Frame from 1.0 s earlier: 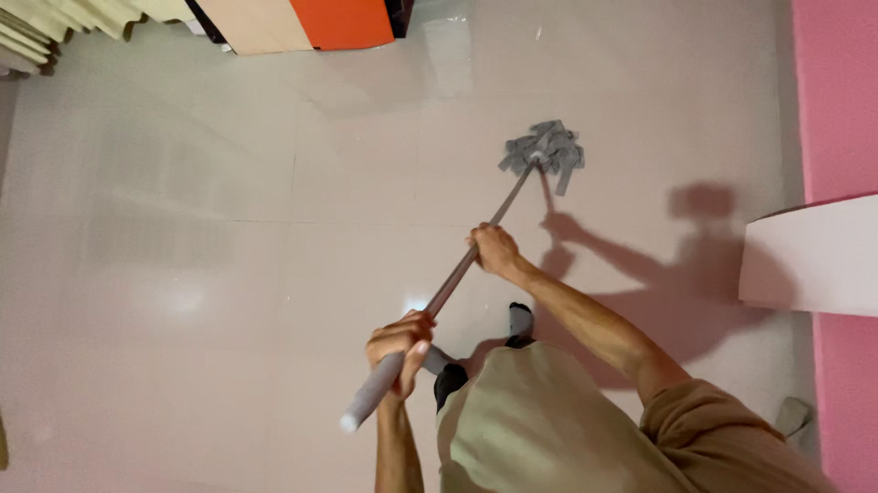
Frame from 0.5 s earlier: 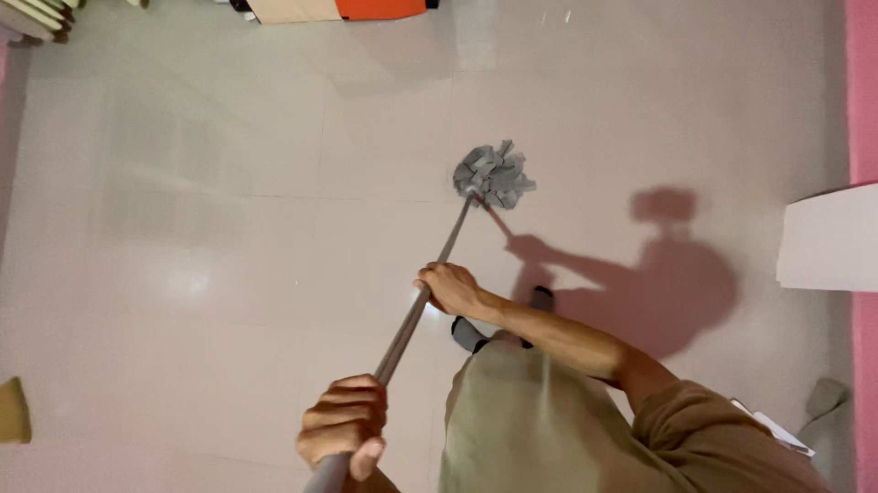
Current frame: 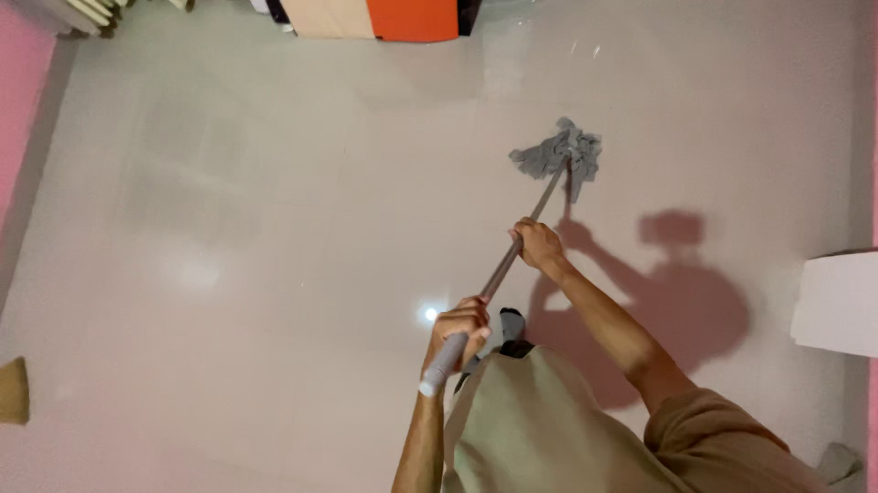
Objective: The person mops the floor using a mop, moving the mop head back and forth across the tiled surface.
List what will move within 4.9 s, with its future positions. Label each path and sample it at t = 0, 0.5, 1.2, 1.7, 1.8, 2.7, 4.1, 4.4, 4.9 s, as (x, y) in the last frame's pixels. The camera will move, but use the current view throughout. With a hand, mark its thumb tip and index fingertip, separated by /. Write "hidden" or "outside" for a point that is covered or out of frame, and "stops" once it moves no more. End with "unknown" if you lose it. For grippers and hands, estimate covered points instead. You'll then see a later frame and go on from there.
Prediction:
grey string mop: (527, 229) (462, 250) (456, 259) (490, 236) (485, 231) (491, 236) (442, 250) (521, 225) (446, 240)
left hand: (494, 328)/(477, 338) (362, 364)/(352, 386) (387, 412)/(371, 415) (425, 355)/(409, 364) (415, 343)/(401, 357) (426, 355)/(415, 362) (395, 392)/(372, 404) (463, 344)/(444, 353) (347, 354)/(337, 377)
right hand: (514, 233)/(518, 237) (445, 267)/(448, 266) (442, 276)/(448, 275) (469, 249)/(476, 251) (470, 248)/(477, 250) (485, 259)/(490, 258) (444, 265)/(442, 268) (508, 236)/(517, 236) (427, 261)/(431, 260)

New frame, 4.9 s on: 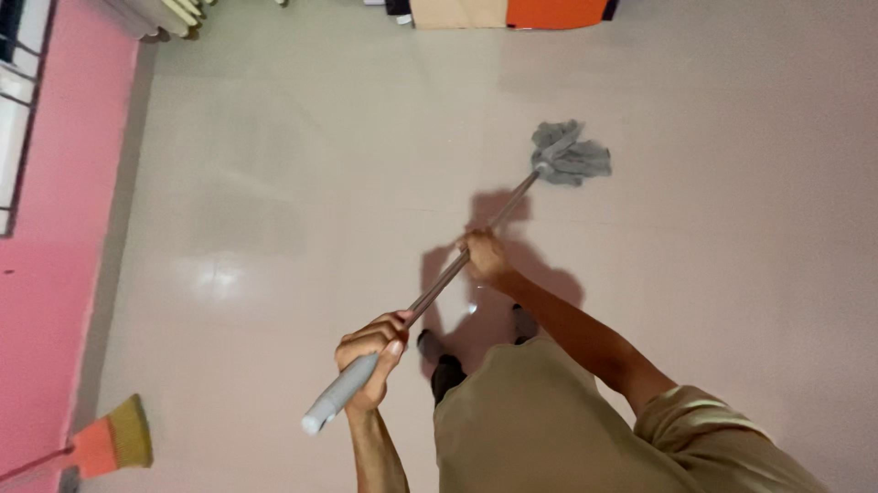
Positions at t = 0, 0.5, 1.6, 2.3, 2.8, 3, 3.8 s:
grey string mop: (487, 230) (458, 253) (457, 251) (526, 229) (435, 260) (435, 264) (479, 227)
left hand: (400, 339)/(389, 362) (411, 389)/(384, 401) (410, 388)/(386, 404) (463, 314)/(444, 327) (382, 396)/(360, 414) (387, 418)/(363, 430) (416, 335)/(398, 352)
right hand: (463, 253)/(467, 252) (446, 266)/(449, 266) (445, 274)/(441, 271) (507, 230)/(514, 237) (418, 273)/(426, 277) (428, 288)/(431, 286) (458, 232)/(468, 239)

